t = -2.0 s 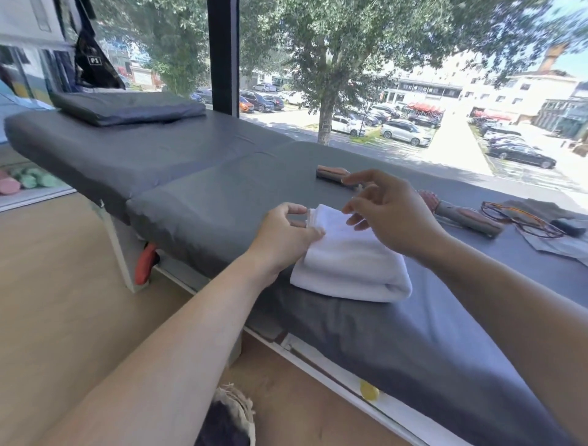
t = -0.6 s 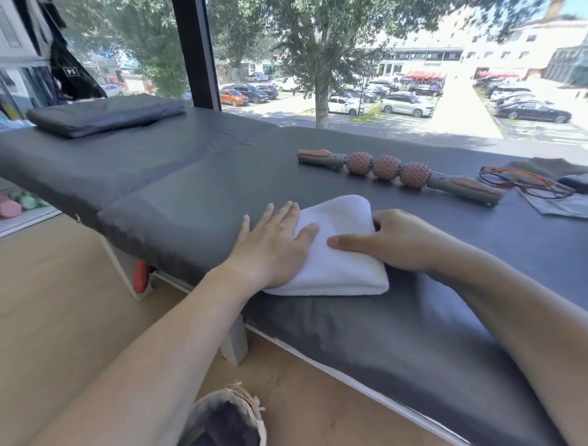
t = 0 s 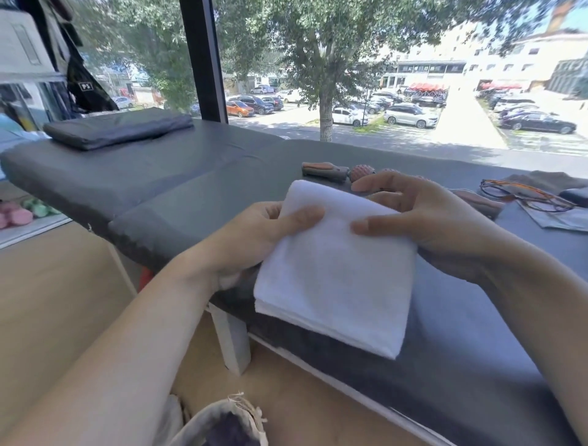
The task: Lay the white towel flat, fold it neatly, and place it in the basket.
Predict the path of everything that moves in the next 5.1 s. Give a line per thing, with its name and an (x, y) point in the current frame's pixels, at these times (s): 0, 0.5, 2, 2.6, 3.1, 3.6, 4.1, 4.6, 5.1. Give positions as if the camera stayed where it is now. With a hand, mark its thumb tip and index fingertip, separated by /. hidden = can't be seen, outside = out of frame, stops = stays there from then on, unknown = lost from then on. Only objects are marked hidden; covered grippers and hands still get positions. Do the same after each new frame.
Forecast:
white towel: (337, 267) (330, 244) (336, 267) (330, 258) (330, 252) (330, 229) (314, 227) (273, 284) (171, 417)
left hand: (321, 213)/(331, 232) (305, 245)/(307, 220) (316, 290)/(324, 232) (319, 275)/(309, 255) (312, 274)/(305, 254) (346, 261)/(327, 217) (318, 209)/(307, 187) (261, 245)/(251, 248) (144, 381)/(157, 346)
right hand: (359, 228)/(352, 195) (354, 240)/(341, 221) (359, 294)/(338, 232) (345, 276)/(344, 252) (354, 277)/(357, 251) (345, 240)/(355, 188) (331, 261)/(324, 230) (300, 307)/(278, 274) (202, 431)/(193, 406)

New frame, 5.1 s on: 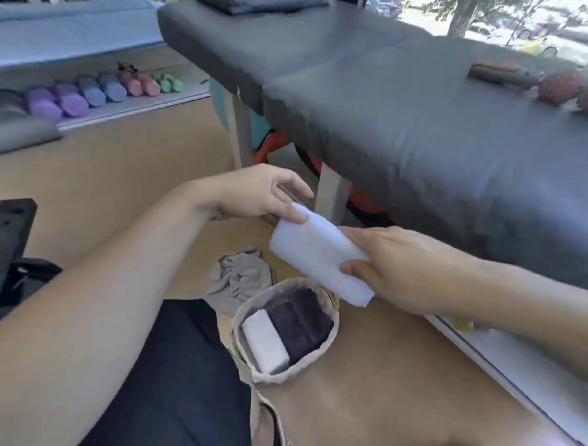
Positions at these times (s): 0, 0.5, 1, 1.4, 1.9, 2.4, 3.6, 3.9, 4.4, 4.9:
white towel: (320, 255) (286, 309) (285, 323) (285, 324) (277, 319) (275, 321) (278, 311) (245, 313) (252, 335) (253, 336)
left hand: (304, 221)/(310, 200) (284, 206)/(275, 186) (281, 217)/(273, 199) (276, 222)/(269, 203) (272, 224)/(268, 207) (270, 230)/(265, 215) (268, 234)/(262, 219) stops
right hand: (349, 271)/(338, 253) (299, 312)/(298, 313) (297, 329)/(298, 325) (298, 330)/(301, 328) (276, 333)/(278, 300) (266, 333)/(279, 301) (286, 334)/(288, 297) (250, 336)/(258, 298) (245, 331)/(258, 326) (258, 328)/(264, 305)

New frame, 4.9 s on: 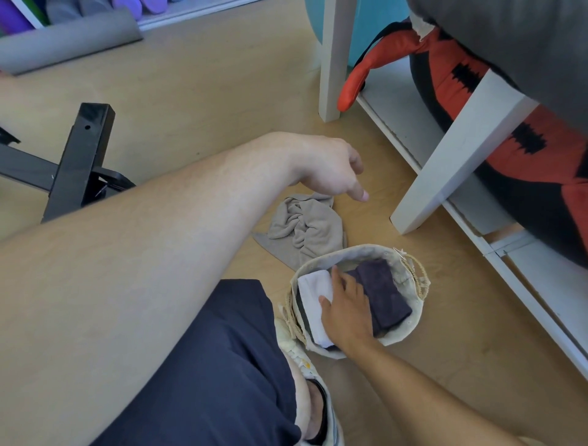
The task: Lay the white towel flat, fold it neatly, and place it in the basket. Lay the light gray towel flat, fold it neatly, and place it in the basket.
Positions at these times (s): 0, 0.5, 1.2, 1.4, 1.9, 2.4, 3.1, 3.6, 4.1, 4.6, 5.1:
white towel: (317, 306) (317, 293) (326, 304) (326, 304) (326, 304) (326, 304) (326, 304) (326, 304) hidden hidden hidden
light gray towel: (303, 229) (303, 229) (303, 229) (303, 229) (300, 227) (334, 175) hidden hidden hidden hidden hidden
left hand: (370, 191)/(360, 166) (368, 193)/(359, 167) (373, 185)/(363, 158) (345, 163)/(339, 138) (297, 167)/(305, 149) (341, 73)/(352, 115) unknown
right hand: (323, 294)/(333, 269) (310, 316)/(307, 291) (347, 248)/(341, 236) (324, 246)/(323, 237) (330, 232)/(335, 234) (332, 150)/(347, 142) unknown

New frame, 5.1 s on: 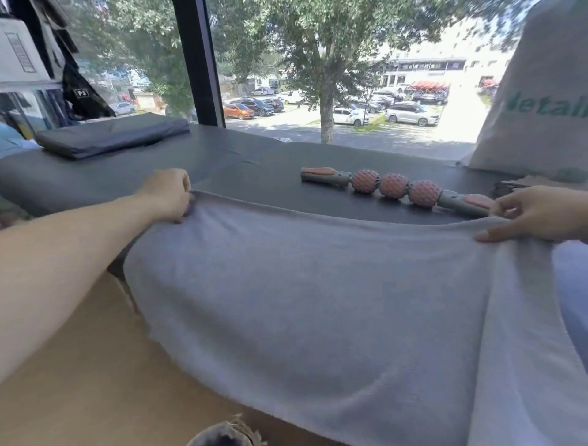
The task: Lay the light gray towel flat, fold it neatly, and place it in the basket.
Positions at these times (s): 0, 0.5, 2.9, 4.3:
light gray towel: (354, 317) (361, 308) hidden (282, 296)
left hand: (186, 195)/(185, 196) (272, 195)/(257, 179) unknown
right hand: (476, 243)/(506, 238) (496, 255)/(513, 248) unknown

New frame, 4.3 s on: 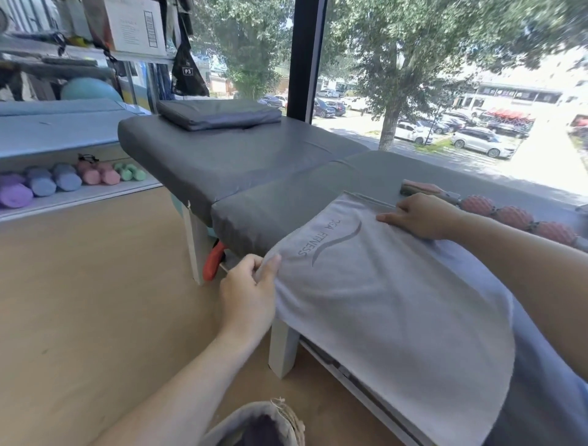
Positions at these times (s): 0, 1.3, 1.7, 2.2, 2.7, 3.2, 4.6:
light gray towel: (390, 303) (427, 344) (425, 343) (463, 338) (477, 342) (452, 325) (490, 321)
left hand: (276, 252)/(269, 280) (324, 225)/(308, 230) (330, 220)/(305, 212) (424, 277)/(408, 252) (447, 281)/(416, 239) outside (348, 284)/(379, 286)
right hand: (377, 214)/(409, 228) (478, 254)/(499, 261) (482, 268)/(493, 259) (533, 233)/(526, 217) (502, 287)/(493, 254) (519, 267)/(532, 276) outside/(587, 428)

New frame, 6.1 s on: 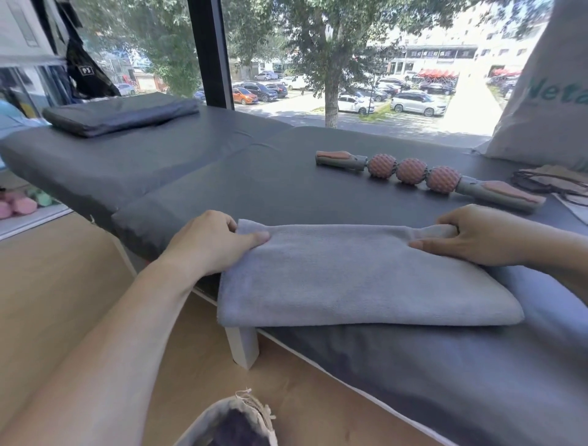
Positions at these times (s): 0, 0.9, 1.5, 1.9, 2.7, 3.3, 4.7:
light gray towel: (358, 274) (366, 266) (369, 267) (377, 283) (327, 250) (324, 253) (321, 259)
left hand: (269, 230)/(229, 245) (336, 240)/(316, 212) (434, 309)/(401, 240) (435, 388)/(426, 292) (267, 242)/(258, 223) (288, 237)/(245, 246) (292, 271)/(304, 256)
right hand: (409, 240)/(436, 254) (431, 233)/(430, 231) (443, 224)/(436, 217) (461, 249)/(431, 238) (312, 189)/(319, 202) (290, 211)/(326, 226) (346, 276)/(352, 269)

